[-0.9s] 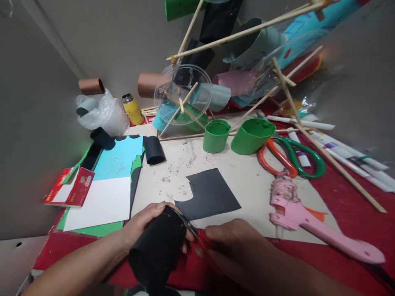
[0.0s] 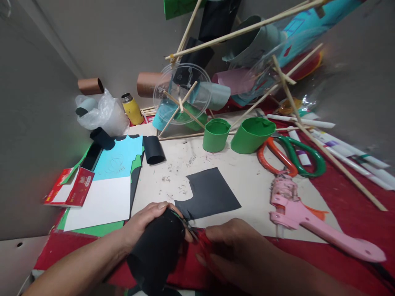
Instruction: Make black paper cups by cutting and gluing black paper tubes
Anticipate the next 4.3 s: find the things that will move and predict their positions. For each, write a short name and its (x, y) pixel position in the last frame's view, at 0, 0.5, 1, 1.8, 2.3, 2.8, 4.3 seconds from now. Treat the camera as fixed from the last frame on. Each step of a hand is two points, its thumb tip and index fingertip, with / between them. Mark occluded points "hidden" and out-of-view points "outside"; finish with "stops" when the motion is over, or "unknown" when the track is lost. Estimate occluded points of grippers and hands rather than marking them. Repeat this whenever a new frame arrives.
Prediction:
black paper cup: (156, 248) (152, 249) (140, 242) (157, 249) stops
left hand: (167, 201)/(182, 223) (167, 203)/(181, 232) (153, 195)/(171, 218) (165, 204)/(179, 222) (167, 205)/(181, 223) (167, 205)/(181, 223) (164, 199)/(185, 228)
right hand: (207, 258)/(222, 270) (203, 262)/(216, 275) (216, 258)/(222, 264) (206, 259)/(220, 271) (210, 259)/(198, 263) (210, 259)/(221, 271) (216, 257)/(224, 266)

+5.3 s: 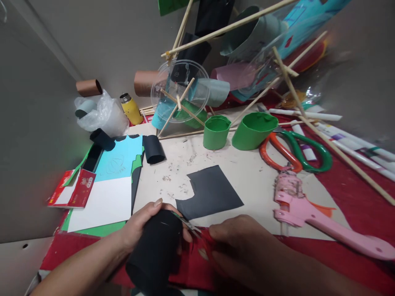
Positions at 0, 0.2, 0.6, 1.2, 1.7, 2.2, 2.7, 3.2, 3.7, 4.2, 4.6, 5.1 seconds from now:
black paper cup: (154, 250) (153, 249) (157, 252) (157, 255) (157, 249) (158, 249) (157, 248) (156, 246) (151, 234) (152, 221) (155, 245) (156, 250)
small red-handled scissors: (201, 234) (201, 233) (200, 234) (200, 235) (201, 234) (200, 233) (201, 235) (209, 220) (206, 228) (212, 218) (205, 234) (201, 237)
left hand: (162, 198)/(183, 223) (162, 198)/(182, 224) (168, 199)/(187, 229) (170, 202)/(188, 244) (164, 197)/(185, 222) (167, 199)/(181, 219) (169, 200)/(182, 224) (160, 200)/(179, 213) (160, 191)/(175, 212) (158, 188)/(177, 209) (162, 195)/(178, 221) (168, 198)/(185, 224)
right hand: (217, 253)/(228, 262) (219, 256)/(227, 264) (217, 258)/(228, 265) (219, 260)/(227, 265) (219, 255)/(229, 260) (217, 254)/(229, 259) (217, 250)/(231, 259) (206, 233)/(226, 249) (197, 254)/(235, 260) (205, 224)/(237, 252) (206, 258)/(221, 267) (216, 262)/(216, 269)

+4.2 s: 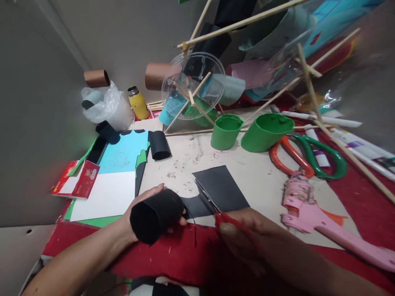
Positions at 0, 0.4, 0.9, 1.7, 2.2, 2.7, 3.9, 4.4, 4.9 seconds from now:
black paper cup: (156, 215) (159, 239) (161, 245) (160, 246) (160, 246) (162, 246) (162, 250) (159, 246) (180, 227)
small red-handled scissors: (220, 217) (209, 233) (205, 235) (204, 235) (205, 235) (206, 235) hidden (220, 225) (252, 271)
left hand: (163, 184)/(181, 205) (167, 191)/(183, 218) (175, 194)/(191, 221) (173, 196)/(187, 222) (171, 194)/(184, 223) (177, 197)/(192, 227) (173, 194)/(197, 233) (169, 187)/(194, 225) (164, 187)/(187, 218)
right hand: (214, 222)/(244, 253) (211, 256)/(225, 266) (219, 261)/(219, 267) (218, 257)/(222, 266) (213, 253)/(224, 267) (220, 255)/(226, 261) unknown

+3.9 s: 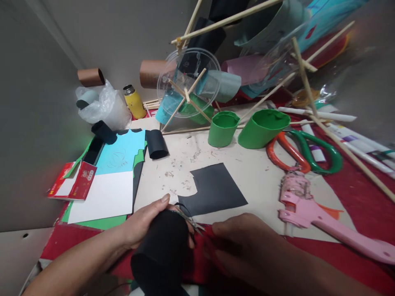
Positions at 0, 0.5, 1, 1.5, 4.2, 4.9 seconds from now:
black paper cup: (160, 251) (158, 247) (179, 226) (185, 285) (160, 229) (157, 255)
small red-handled scissors: hidden (218, 223) (250, 269) outside outside (207, 235)
left hand: (171, 193)/(195, 232) (166, 186)/(192, 224) (161, 187)/(185, 217) (173, 217)/(201, 242) (152, 188)/(173, 204) (159, 203)/(180, 221)

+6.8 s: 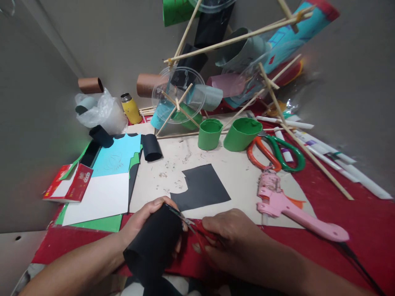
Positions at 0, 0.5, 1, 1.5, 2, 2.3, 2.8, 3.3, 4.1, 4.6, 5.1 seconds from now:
black paper cup: (153, 243) (154, 243) (156, 245) (157, 244) (155, 240) (155, 242) (156, 240) (154, 239) (149, 199) (154, 176) (154, 174)
small red-handled scissors: (196, 228) (198, 229) (198, 229) (198, 228) (198, 226) (197, 227) (198, 227) (199, 227) (208, 191) (204, 198) (186, 178)
left hand: (160, 200)/(174, 213) (162, 199)/(176, 215) (169, 202)/(181, 221) (168, 201)/(182, 219) (163, 198)/(179, 213) (165, 201)/(182, 215) (162, 201)/(178, 213) (162, 200)/(175, 211) (150, 177)/(167, 190) (142, 172)/(158, 175) (140, 172)/(155, 172)
right hand: (209, 243)/(215, 248) (208, 242)/(214, 250) (207, 240)/(217, 248) (200, 238)/(193, 240) (202, 234)/(198, 241) (199, 241)/(196, 246) (199, 240)/(197, 247) (200, 237)/(215, 251) (206, 201)/(216, 206) (205, 210)/(210, 216) (153, 196)/(144, 179)

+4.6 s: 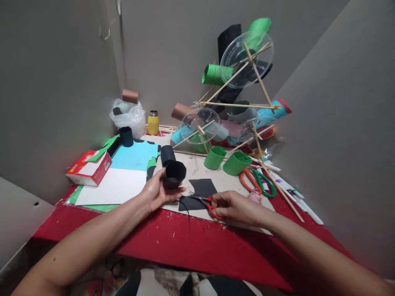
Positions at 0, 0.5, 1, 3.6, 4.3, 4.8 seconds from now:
black paper cup: (174, 175) (174, 174) (176, 167) (191, 156) (199, 150) (232, 154)
small red-handled scissors: (209, 204) (197, 186) stops
left hand: (166, 169)/(178, 175) (164, 169)/(176, 172) (159, 162)/(172, 167) (192, 170)/(189, 176) (201, 157)/(195, 163) (230, 167)/(242, 168)
right hand: (214, 209)/(218, 215) (187, 183)/(180, 170) (178, 173)/(177, 175) unknown

